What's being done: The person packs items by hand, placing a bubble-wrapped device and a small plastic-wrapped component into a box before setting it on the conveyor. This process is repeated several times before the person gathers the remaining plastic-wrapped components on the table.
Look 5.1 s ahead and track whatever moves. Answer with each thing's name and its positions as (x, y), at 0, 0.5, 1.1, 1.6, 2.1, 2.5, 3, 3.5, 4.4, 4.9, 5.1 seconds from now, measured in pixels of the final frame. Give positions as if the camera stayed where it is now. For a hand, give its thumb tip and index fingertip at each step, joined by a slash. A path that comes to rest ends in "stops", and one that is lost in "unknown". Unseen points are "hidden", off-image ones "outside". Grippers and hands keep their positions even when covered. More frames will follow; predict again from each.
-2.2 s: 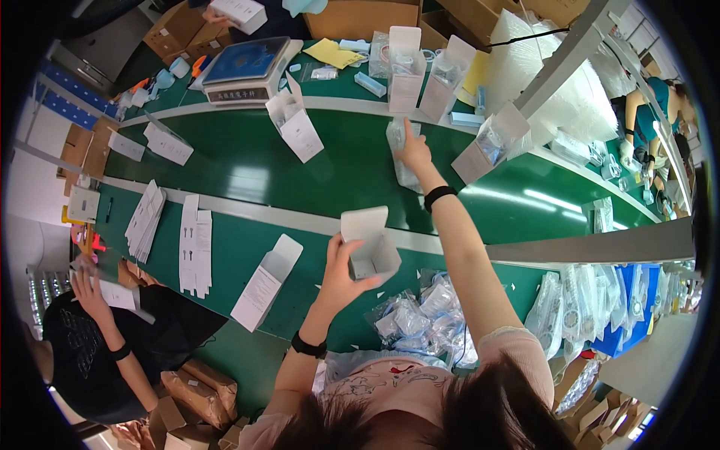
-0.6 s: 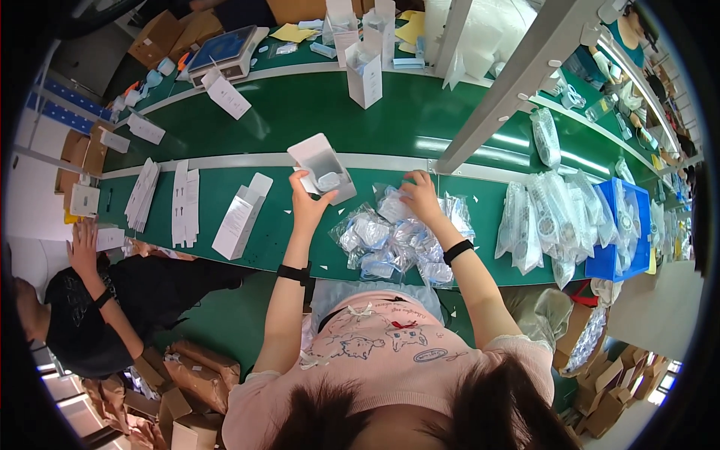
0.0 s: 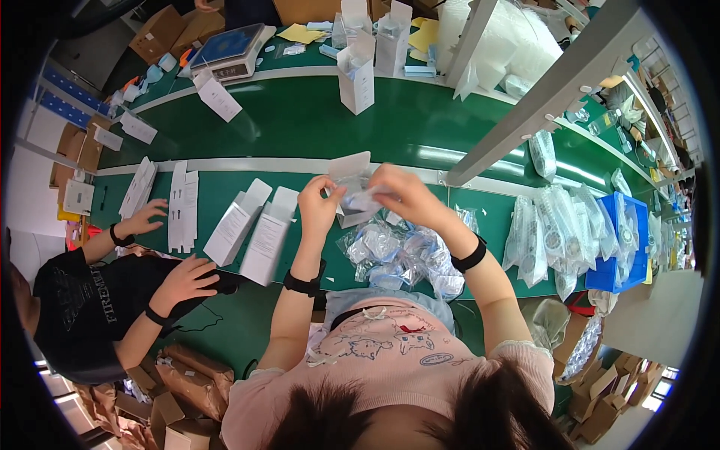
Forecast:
white cardboard box: (353, 189) (340, 187) (348, 187) (371, 125) (333, 86) stops
white cardboard box: (268, 236) (268, 236) (268, 236) (319, 231) (325, 230) (391, 156) (413, 164) (407, 163) (410, 169) (405, 175) (404, 166)
bubble-wrapped device: (542, 154) (542, 154) (542, 154) (542, 154) (542, 154) (494, 126) (539, 198) (478, 138) (421, 175) (412, 172) hidden
small plastic-wrapped component: (360, 198) (343, 199) (355, 197) (373, 125) (407, 77) (407, 77) (407, 77) (407, 77) hidden hidden hidden
small plastic-wrapped component: hidden hidden hidden hidden hidden hidden hidden hidden (438, 214) (454, 165) (412, 171)
left hand: (342, 191)/(331, 188) (331, 190)/(323, 193) (292, 226)/(268, 211) (325, 263)/(306, 229) (321, 246)/(301, 218) (368, 218)/(356, 175) (393, 213)/(374, 180) (400, 206)/(372, 182) (399, 202)/(388, 183) (382, 181)/(373, 178) (380, 179)/(373, 176)
right hand: (381, 195)/(375, 176) (355, 217)/(352, 201) (408, 195)/(414, 157) (369, 160)/(384, 120) (425, 210)/(420, 183) (492, 134)/(507, 118) (552, 199)/(554, 183) (420, 168)/(454, 145) (430, 214)/(431, 201) (449, 179)/(464, 161) (399, 202)/(396, 184)

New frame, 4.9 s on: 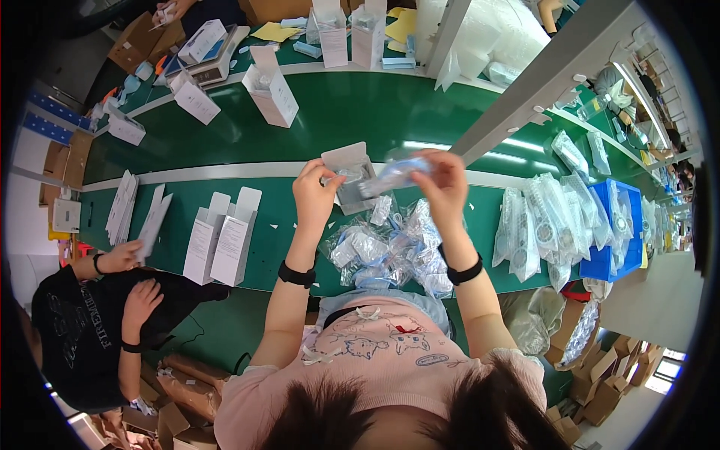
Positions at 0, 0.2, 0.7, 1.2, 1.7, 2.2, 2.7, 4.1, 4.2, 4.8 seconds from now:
white cardboard box: (351, 180) (352, 169) (377, 113) (316, 61) stops
white cardboard box: (235, 238) (235, 238) (238, 240) (336, 250) (339, 259) (364, 231) (375, 187) (356, 178) (355, 177) (370, 86)
white cardboard box: (205, 241) (205, 241) (205, 241) (205, 241) (205, 241) (205, 241) (205, 241) (205, 241) (205, 241) (260, 218)
bubble-wrapped device: hidden hidden (531, 240) (531, 240) (536, 235) (523, 233) (417, 167) hidden hidden hidden
small plastic-wrapped component: (394, 174) (352, 180) (377, 116) (412, 67) (412, 67) (412, 67) hidden hidden hidden hidden
small plastic-wrapped component: hidden hidden hidden hidden hidden hidden hidden (375, 188) (373, 187) (376, 80)
left hand: (340, 180)/(330, 177) (339, 177)/(331, 175) (247, 245)/(244, 216) (330, 251)/(318, 213) (336, 256)/(329, 224) (358, 257)/(341, 206) (385, 227)/(362, 192) (281, 207)/(257, 184) (267, 220)/(243, 195) (259, 242)/(248, 212)
right hand: (409, 176)/(424, 155) (358, 201)/(353, 184) (356, 157)/(376, 111) (393, 158)/(403, 126) (515, 238)/(531, 235) (511, 244)/(537, 196) (384, 191)/(414, 150) (359, 210)/(359, 167) (359, 209)/(360, 163) (393, 134)/(426, 100)

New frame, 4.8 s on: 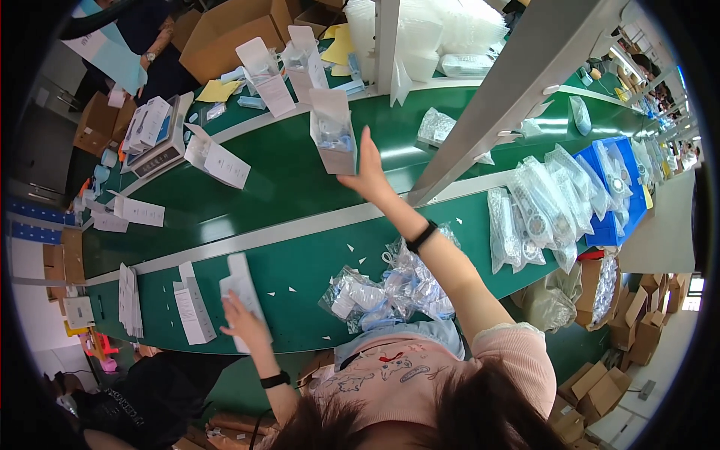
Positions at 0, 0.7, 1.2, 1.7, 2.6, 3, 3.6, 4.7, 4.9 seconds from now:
white cardboard box: (243, 298) (318, 287) (353, 269) (344, 274) (331, 255) (326, 245) (320, 244) (261, 149) (261, 149)
white cardboard box: (193, 304) (193, 304) (193, 304) (193, 304) (193, 304) (193, 304) (193, 304) (193, 304) (317, 276)
bubble-wrapped device: (441, 129) (409, 138) (469, 235) (355, 263) (337, 253) hidden hidden hidden hidden
bubble-wrapped device: (529, 127) (529, 127) (529, 127) (529, 127) (529, 127) (529, 127) (529, 127) (529, 127) (375, 120)
small plastic-wrapped component: hidden hidden hidden hidden (429, 233) (328, 261) (323, 256) (254, 147) (254, 147)
left hand: (252, 315)/(232, 292) (330, 290)/(304, 259) (357, 286)/(334, 249) (360, 271)/(320, 261) (330, 247)/(321, 245) (321, 239)/(314, 237) (318, 244)/(305, 235) (320, 293)/(277, 266) (314, 268)/(278, 241)
right hand: (342, 178)/(364, 131) (435, 154)/(424, 128) (488, 209)/(492, 183) (376, 253)/(373, 221) (428, 233)/(435, 209) (347, 258)/(334, 250) (355, 266)/(340, 251) (335, 163)/(324, 120) (369, 122)/(378, 93)

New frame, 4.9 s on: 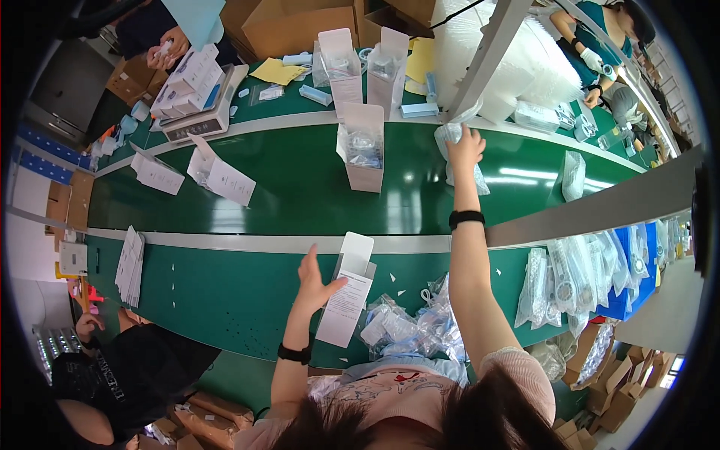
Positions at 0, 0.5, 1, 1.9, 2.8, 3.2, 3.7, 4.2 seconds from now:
white cardboard box: (345, 291) (342, 280) (376, 278) (348, 275) (396, 279) (396, 283) (388, 275) (391, 283)
bubble-wrapped device: (461, 157) (412, 197) (457, 318) (414, 369) (437, 335) (437, 355) hidden hidden
small plastic-wrapped component: hidden hidden hidden (467, 305) (464, 289) (451, 299) (388, 291) (392, 300)
left hand: (349, 287)/(316, 249) (358, 288)/(325, 249) (392, 309)/(357, 274) (370, 294)/(322, 286) (389, 284)/(386, 271) (378, 272)/(373, 268) (368, 259)/(358, 256) (370, 257)/(361, 256)
right hand: (438, 149)/(454, 122) (404, 182)/(409, 132) (419, 268)/(469, 222) (461, 326)/(470, 300) (465, 282)/(480, 247) (446, 282)/(462, 255) (403, 292)/(390, 289) (401, 300)/(393, 290)

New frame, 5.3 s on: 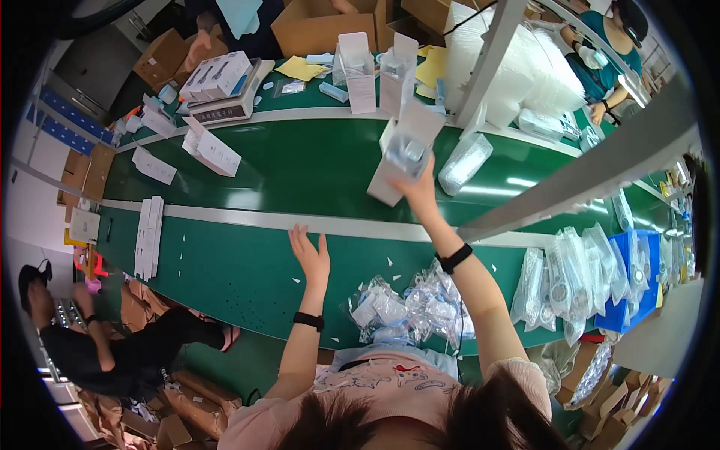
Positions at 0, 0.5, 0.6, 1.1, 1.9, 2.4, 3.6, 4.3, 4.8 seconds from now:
white cardboard box: (403, 155) (363, 109) (310, 179) stops
bubble-wrapped device: (465, 163) (465, 163) (465, 163) (442, 161) (467, 302) (501, 284) stops
small plastic-wrapped component: (405, 152) (387, 114) (379, 112) (379, 112) hidden hidden hidden hidden hidden
left hand: (322, 236)/(309, 227) (332, 254)/(322, 241) (334, 253)/(324, 240) unknown
right hand: (388, 186)/(415, 145) (401, 153)/(418, 124) (427, 152)/(445, 130) (435, 157)/(461, 147) (470, 312)/(481, 273) (480, 288)/(495, 268) (459, 391)/(473, 370) (414, 356)/(411, 349) (439, 327)/(452, 299)

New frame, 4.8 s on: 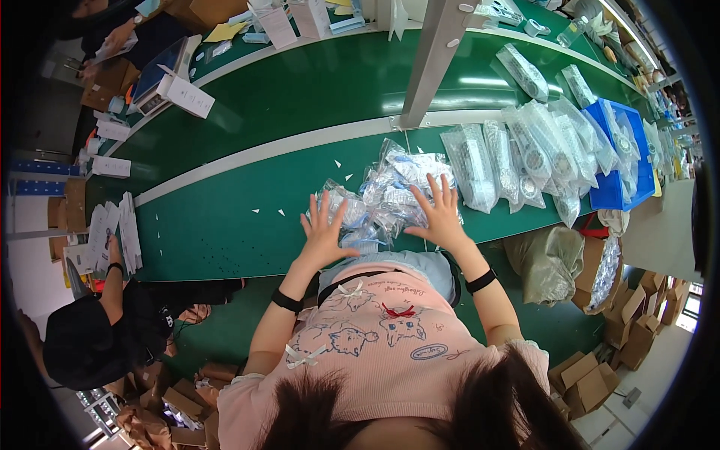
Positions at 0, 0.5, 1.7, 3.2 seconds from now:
bubble-wrapped device: (522, 71) (522, 71) (522, 71) (526, 134)
bubble-wrapped device: (578, 85) (578, 85) (578, 85) (511, 78)
pile of plastic-wrapped components: (380, 200) (389, 178) (396, 177) (407, 173)
left hand: (357, 247)/(342, 200) (385, 209)/(376, 169) (326, 223)/(316, 208) (492, 179)/(473, 144)
right hand: (409, 225)/(412, 188) (405, 202)/(407, 170) (451, 202)/(453, 192) (515, 85)/(514, 66)

